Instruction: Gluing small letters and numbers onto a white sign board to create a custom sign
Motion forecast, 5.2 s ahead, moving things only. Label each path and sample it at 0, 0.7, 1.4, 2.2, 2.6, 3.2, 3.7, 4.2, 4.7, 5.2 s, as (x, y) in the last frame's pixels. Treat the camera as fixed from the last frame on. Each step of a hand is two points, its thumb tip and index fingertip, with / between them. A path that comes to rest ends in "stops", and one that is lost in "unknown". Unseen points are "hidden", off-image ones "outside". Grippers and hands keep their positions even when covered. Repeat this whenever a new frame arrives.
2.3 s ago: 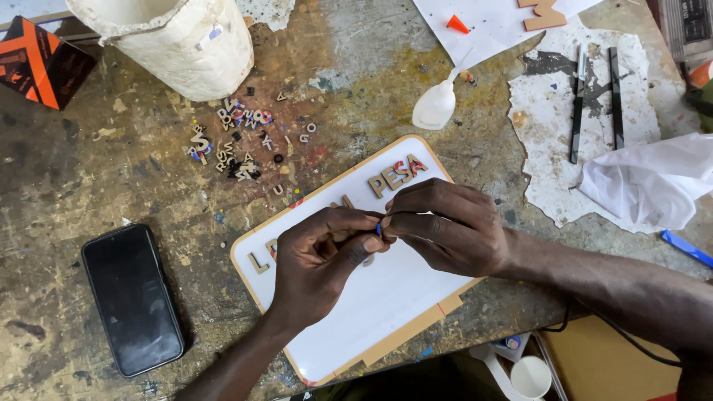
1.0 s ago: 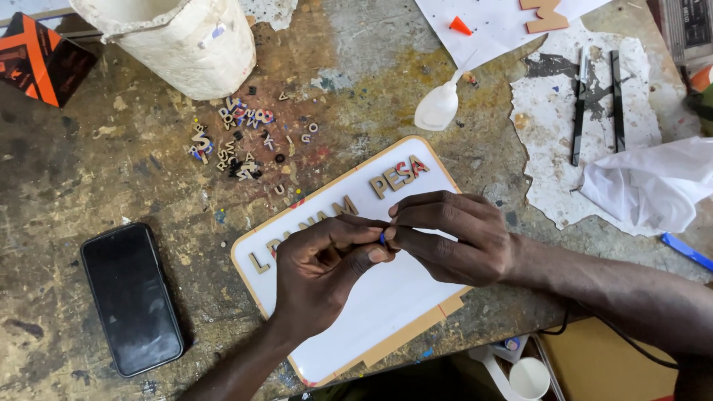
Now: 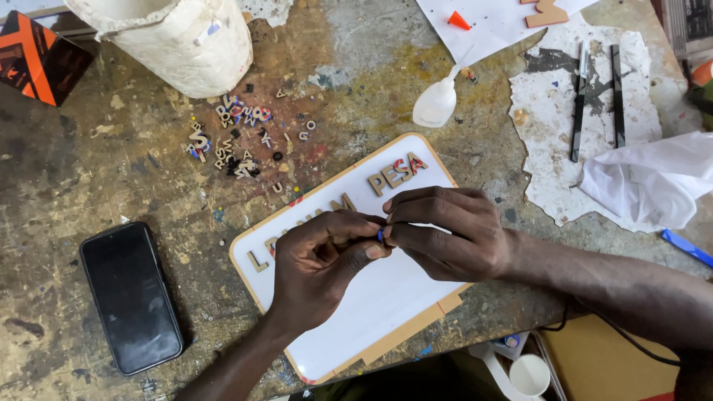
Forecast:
blue number 2 cutout with tan face: (380, 235) (380, 232) (381, 230) (385, 233) (382, 243) (372, 230) (370, 226) (373, 226) (371, 212) (345, 200)
left hand: (379, 249)/(375, 230) (377, 247)/(374, 228) (378, 245)/(372, 225) (381, 247)/(382, 230) (374, 251)/(377, 238) (361, 238)/(370, 218) (364, 240)/(368, 220) (370, 239)/(372, 220) (362, 227)/(364, 211) (339, 218)/(332, 198)
right hand: (395, 244)/(387, 233) (392, 239)/(389, 231) (391, 236)/(387, 226) (396, 244)/(397, 229) (398, 254)/(392, 242) (405, 243)/(393, 234) (397, 233)/(393, 221) (399, 231)/(386, 221) (402, 237)/(393, 225) (484, 153)/(489, 168)

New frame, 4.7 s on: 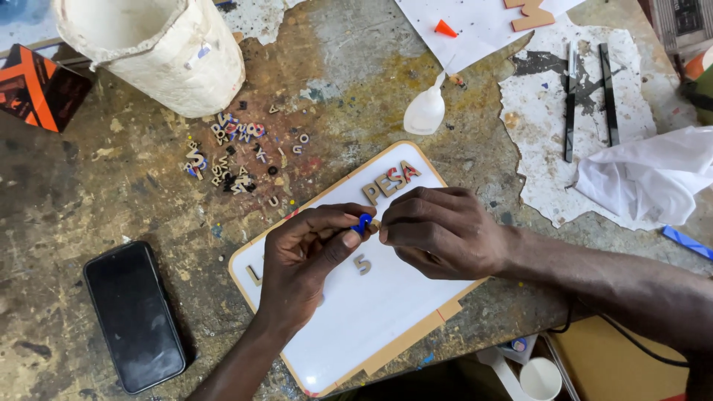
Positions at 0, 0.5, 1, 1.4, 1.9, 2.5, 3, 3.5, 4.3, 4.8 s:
blue number 2 cutout with tan face: (363, 224) (336, 213) (337, 217) (349, 220) (341, 213) (349, 215) (352, 217) stops
white plastic glue bottle: (424, 110) (424, 110) (424, 110) (436, 108) (468, 147) (454, 191) (452, 196) (454, 197) (455, 206) (460, 201)
left hand: (355, 239)/(356, 222) (332, 231)/(324, 212) (334, 234)/(332, 209) (346, 232)/(347, 211) (339, 224)/(338, 210) (349, 228)/(342, 217) (351, 229)/(344, 219) (351, 227)/(345, 219) (351, 228)/(348, 222) (353, 230)/(351, 222)
right hand: (394, 248)/(385, 236) (469, 162)/(476, 176) (499, 63)/(505, 29) (422, 122)/(419, 82) (465, 172)/(467, 142) (441, 213)/(441, 186) (440, 223)/(438, 190) (439, 224)/(437, 191) (440, 234)/(438, 202) (443, 229)/(441, 198)

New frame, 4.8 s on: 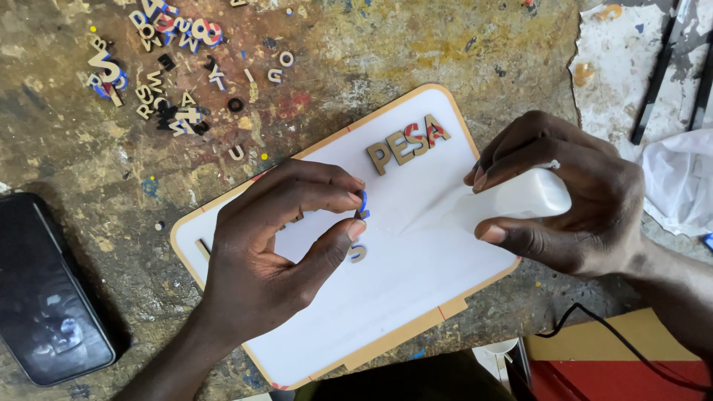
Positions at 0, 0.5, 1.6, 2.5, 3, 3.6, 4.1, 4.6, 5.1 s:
blue number 2 cutout with tan face: (362, 205) (375, 218) (402, 229) (390, 234) stops
white plastic glue bottle: (519, 198) (585, 77) (511, 61) stops
left hand: (356, 221)/(355, 211) (372, 229)/(372, 211) (379, 246)/(396, 223) (375, 232)/(380, 216) (363, 225)/(363, 225) (361, 232)/(382, 229) (367, 231)/(378, 230) stops
right hand: (481, 230)/(484, 183) (582, 88)/(595, 67) (418, 246)/(411, 234) (404, 246)/(404, 234) (402, 244)/(399, 237) (398, 242)/(400, 235) (401, 243)/(399, 238) (402, 241)/(399, 239) (402, 243)/(398, 233)

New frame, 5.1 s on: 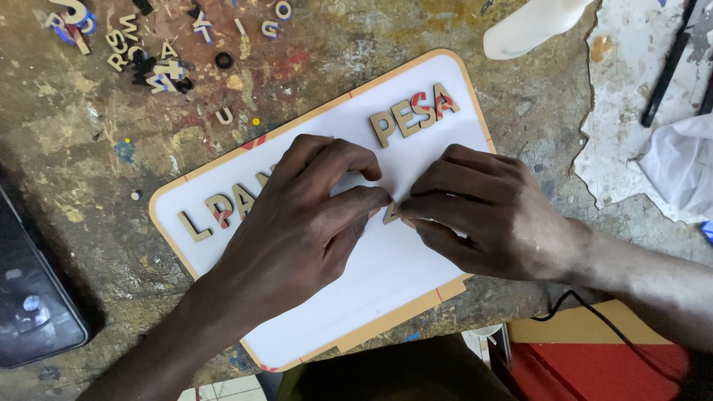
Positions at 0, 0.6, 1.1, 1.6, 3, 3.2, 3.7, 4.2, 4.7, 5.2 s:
curved blue character cutout with tan face: (70, 12) (70, 12) (70, 12) (70, 12) (70, 12) (70, 12) (70, 12) (70, 12) (138, 73) (397, 190)
left hand: (372, 205)/(383, 202) (372, 204)/(383, 202) (373, 201)/(383, 202) (360, 203)/(390, 201) (167, 100)/(153, 57) (149, 90)/(125, 38) (98, 71)/(86, 53) (82, 65)/outside (114, 74)/(121, 53) (393, 203)/(396, 175)
right hand: (407, 218)/(403, 208) (420, 213)/(404, 217) (424, 210)/(405, 218) (443, 193)/(447, 179) (430, 173)/(414, 166) (393, 187)/(379, 177) (381, 106)/(357, 61) (323, 136)/(315, 129) (336, 135)/(325, 123) (422, 217)/(413, 190)

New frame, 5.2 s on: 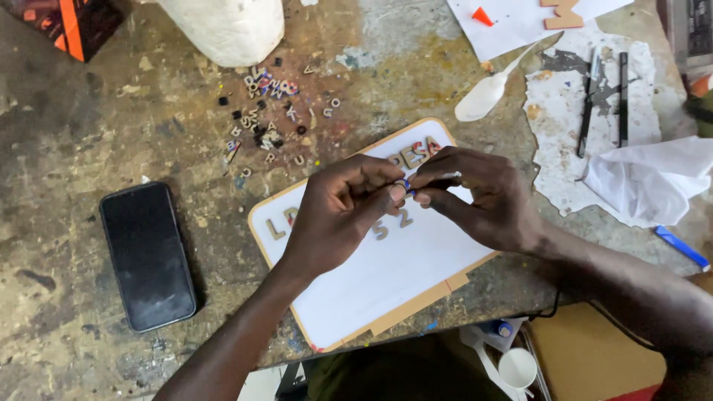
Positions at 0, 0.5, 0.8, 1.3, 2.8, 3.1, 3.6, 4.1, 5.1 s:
curved blue character cutout with tan face: (403, 187) (409, 196) (409, 203) (412, 216) (414, 239) (414, 240) (414, 241) (415, 239) (416, 245)
left hand: (401, 192)/(402, 178) (404, 200)/(405, 185) (404, 207)/(406, 192) (407, 219)/(412, 204) (407, 237)/(409, 230) (407, 238)/(408, 232) (407, 240)/(407, 230) (406, 244)/(411, 225) (406, 242)/(411, 234)
right hand: (419, 198)/(412, 182) (424, 207)/(423, 194) (423, 212)/(421, 199) (427, 223)/(421, 209) (439, 242)/(424, 239) (440, 243)/(423, 239) (433, 244)/(424, 237) (438, 244)/(425, 236) (445, 250)/(426, 245)

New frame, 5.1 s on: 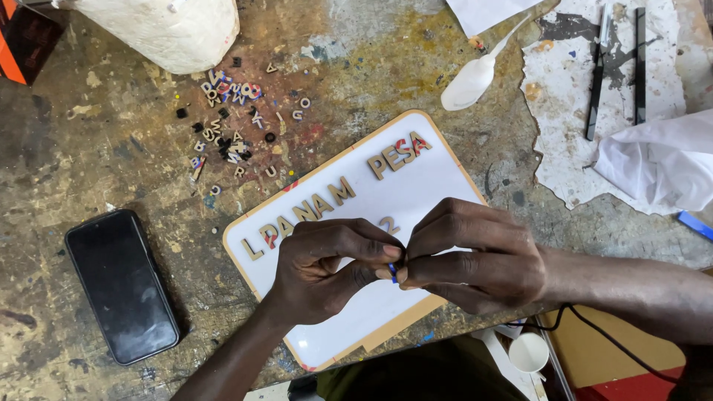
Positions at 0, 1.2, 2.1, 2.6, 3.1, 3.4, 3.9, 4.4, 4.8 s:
right hand: (424, 283)/(402, 277) (421, 276)/(406, 273) (427, 289)/(409, 282) (426, 280)/(408, 280) (428, 289)/(406, 284) (456, 308)/(408, 293) (466, 310)/(407, 288) (432, 293)/(406, 285) (437, 291)/(409, 287)

